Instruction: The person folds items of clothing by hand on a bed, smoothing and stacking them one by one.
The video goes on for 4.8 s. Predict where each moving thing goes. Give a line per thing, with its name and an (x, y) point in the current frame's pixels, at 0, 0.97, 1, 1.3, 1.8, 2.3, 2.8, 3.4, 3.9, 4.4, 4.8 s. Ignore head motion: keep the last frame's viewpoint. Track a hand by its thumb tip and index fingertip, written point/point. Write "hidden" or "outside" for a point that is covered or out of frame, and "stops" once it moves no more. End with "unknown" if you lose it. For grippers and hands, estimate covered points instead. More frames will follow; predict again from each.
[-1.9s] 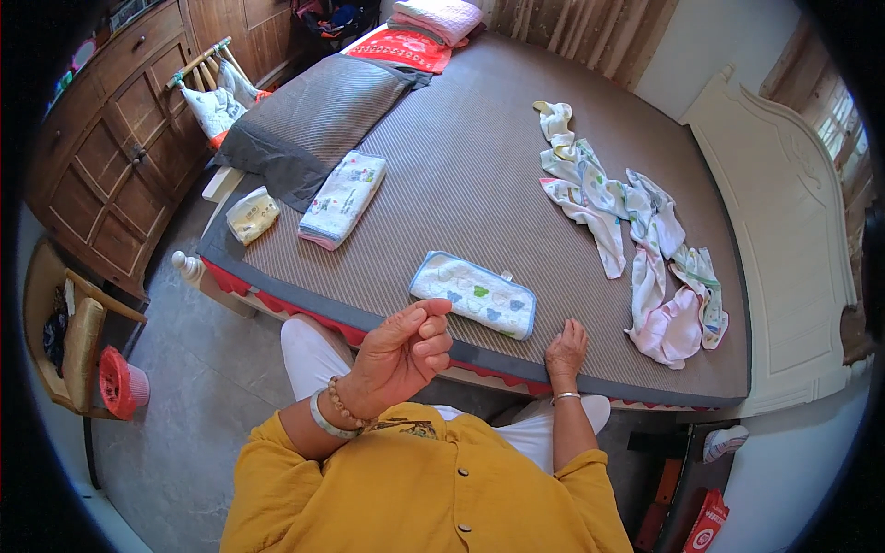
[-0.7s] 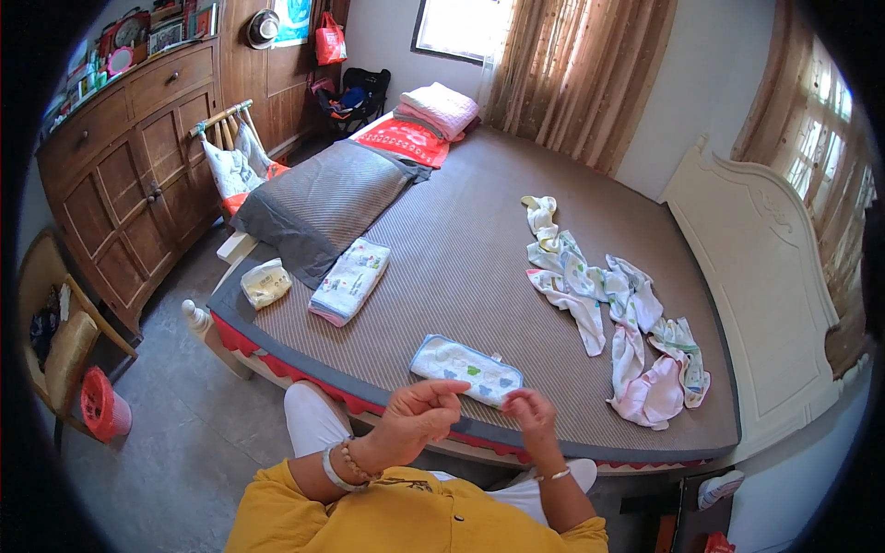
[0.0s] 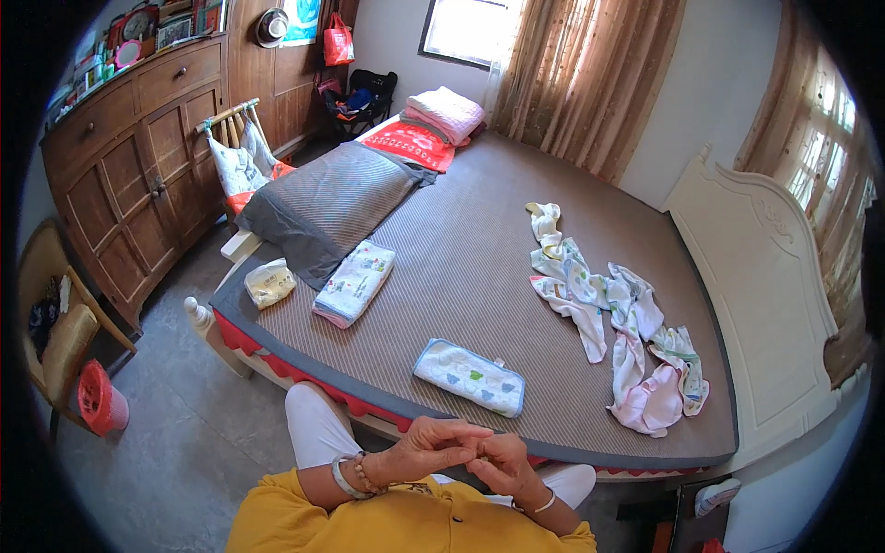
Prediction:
left hand: (469, 456)/(492, 433) (464, 457)/(489, 436) (464, 457)/(489, 436) (465, 455)/(487, 433) (462, 455)/(485, 435) (465, 452)/(485, 433) (466, 433)/(479, 413) (473, 432)/(486, 417) (467, 425)/(478, 409) (463, 430)/(473, 411) (460, 432)/(471, 412)
right hand: (470, 464)/(470, 459) (469, 467)/(473, 467) (468, 467)/(473, 466) (468, 464)/(473, 466) (465, 469)/(468, 468) (494, 435)/(493, 442) (550, 411)/(554, 402) (542, 415)/(546, 406) stops

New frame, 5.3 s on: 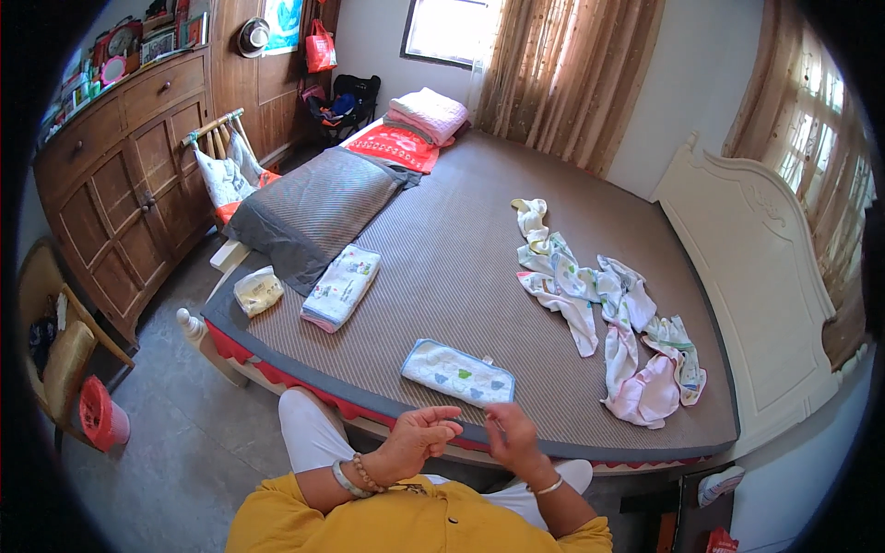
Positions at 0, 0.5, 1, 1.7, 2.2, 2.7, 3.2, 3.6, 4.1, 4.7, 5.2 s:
left hand: (450, 429)/(459, 412) (450, 428)/(456, 413) (449, 426)/(448, 405) (448, 427)/(444, 405) (447, 428)/(444, 407) (449, 436)/(447, 415) (448, 434)/(445, 413) (449, 433)/(446, 412) (456, 443)/(459, 422) (423, 403)/(430, 405) (431, 366)/(428, 366)
right hand: (492, 423)/(493, 411) (454, 434)/(457, 422) (453, 432)/(459, 423) (453, 433)/(458, 432) (454, 436)/(458, 433) (457, 441)/(462, 441) (456, 442)/(459, 439) (455, 441)/(457, 437) (498, 410)/(497, 407) (534, 407)/(541, 393) (532, 405)/(539, 392)

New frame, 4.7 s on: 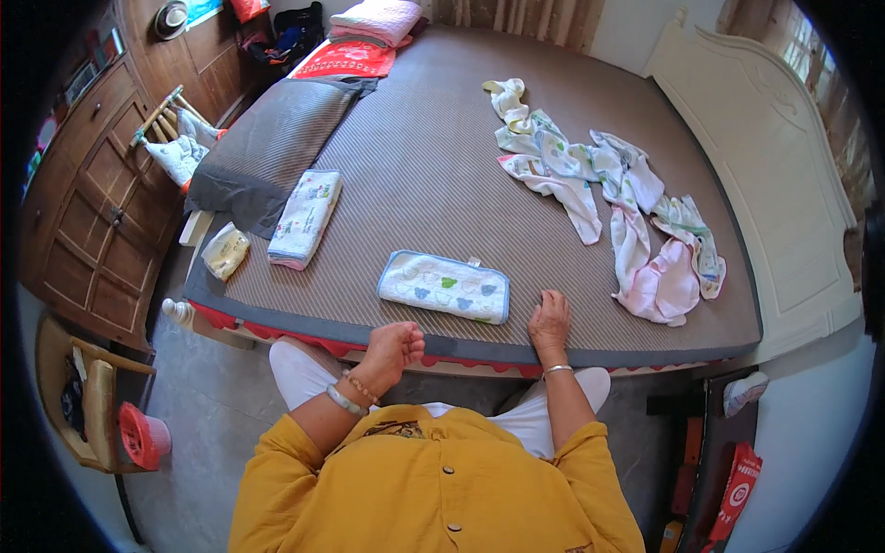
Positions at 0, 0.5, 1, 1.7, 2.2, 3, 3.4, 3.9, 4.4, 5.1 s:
blue-trimmed patterned towel: (444, 286) (441, 280) (412, 278) (290, 203) (309, 208) (311, 211) (306, 214) (306, 212) (301, 210) (296, 214)
left hand: (409, 325)/(418, 325) (416, 280)/(414, 280) (400, 274)/(396, 269) (286, 179)/(292, 172) (331, 218)/(316, 198) (295, 213)/(284, 217) (285, 215)/(277, 222) (296, 209)/(283, 198) (311, 206)/(316, 179) (326, 207)/(320, 193)
right hand: (538, 308)/(544, 291) (536, 307)/(542, 290) (511, 296)/(524, 276) stops

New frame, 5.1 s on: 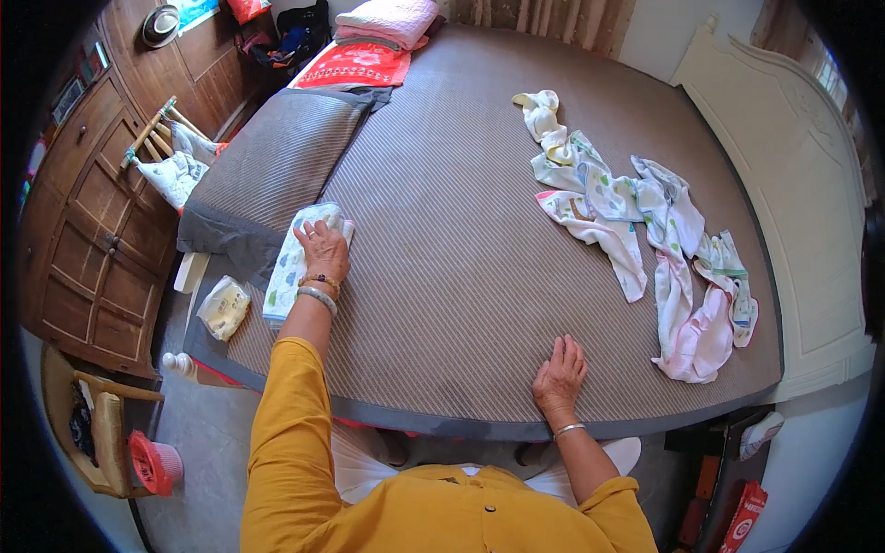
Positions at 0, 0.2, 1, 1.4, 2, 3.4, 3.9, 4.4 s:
pink-trimmed white towel: (602, 234) (602, 234) (602, 234) (602, 234) (600, 232) (516, 393) (528, 426) (481, 441)
left hand: (335, 250)/(328, 233) (339, 248)/(334, 230) (356, 260)/(354, 228) (417, 362)/(418, 332) (423, 361)/(420, 331) (527, 411)/(536, 375) (425, 356)/(429, 344) (313, 363)/(328, 360)
right hand: (546, 365)/(561, 340) (546, 365)/(561, 340) (544, 364)/(559, 339) (541, 359)/(555, 334) (616, 286)/(625, 273) (513, 461)/(503, 461) (648, 440)/(637, 446) (659, 418)/(656, 402)

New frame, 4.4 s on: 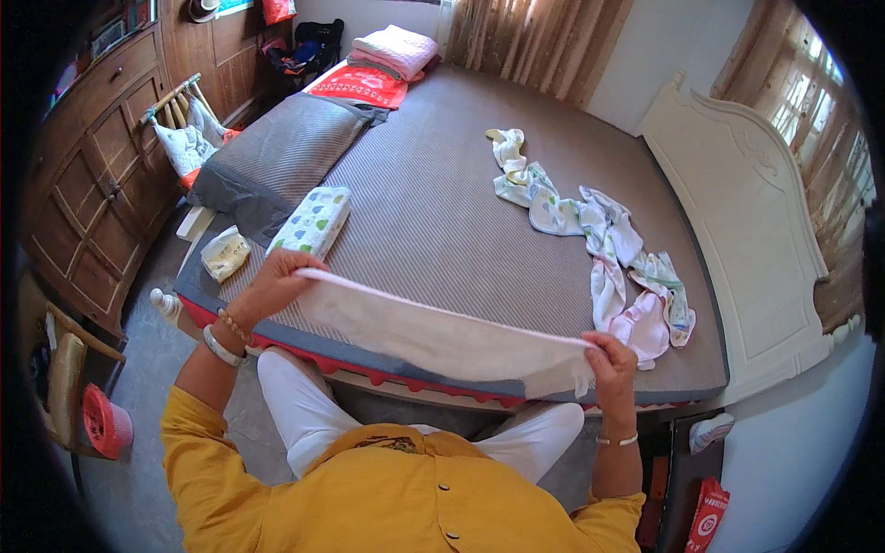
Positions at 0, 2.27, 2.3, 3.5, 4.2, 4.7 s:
pink-trimmed white towel: (442, 339) (443, 317) (443, 315) (442, 314) (446, 314) (478, 260)
left hand: (317, 275)/(329, 276) (424, 326)/(424, 300) (424, 325)/(423, 300) (437, 311)/(435, 288) (354, 344)/(348, 334) (342, 230)/(349, 215)
right hand: (589, 350)/(585, 337) (432, 325)/(434, 305) (429, 326)/(430, 306) (442, 311)/(442, 291) (520, 381)/(532, 370) (590, 302)/(596, 283)

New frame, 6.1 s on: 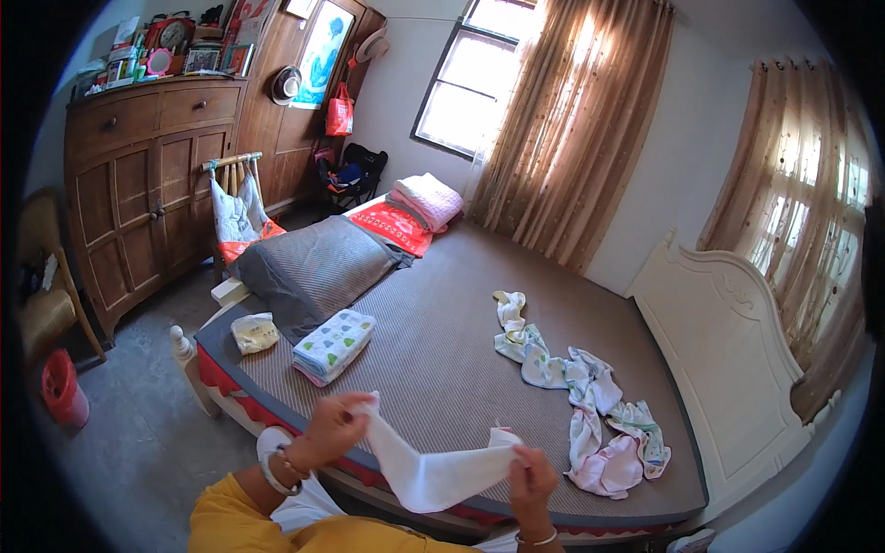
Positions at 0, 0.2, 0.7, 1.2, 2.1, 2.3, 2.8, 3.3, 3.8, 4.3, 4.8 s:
pink-trimmed white towel: (433, 478) (409, 480) (389, 473) (415, 487) (400, 493) (398, 497) (398, 499) (419, 484) (420, 478) (418, 474) (434, 447)
left hand: (367, 417)/(374, 403) (299, 417)/(295, 398) (386, 436)/(390, 411) (417, 449)/(418, 443) (417, 458)/(418, 453) (417, 464)/(416, 458) (417, 468)/(421, 464) (403, 468)/(405, 460) (366, 452)/(372, 454) (343, 420)/(358, 420) (364, 421)/(370, 425)
right hand: (516, 464)/(516, 455) (527, 480)/(526, 475) (446, 465)/(446, 448) (423, 449)/(427, 428) (418, 461)/(418, 444) (420, 461)/(420, 441) (424, 465)/(424, 452) (440, 460)/(439, 458) (468, 448)/(467, 447) (486, 462)/(481, 457) (498, 445)/(493, 443)

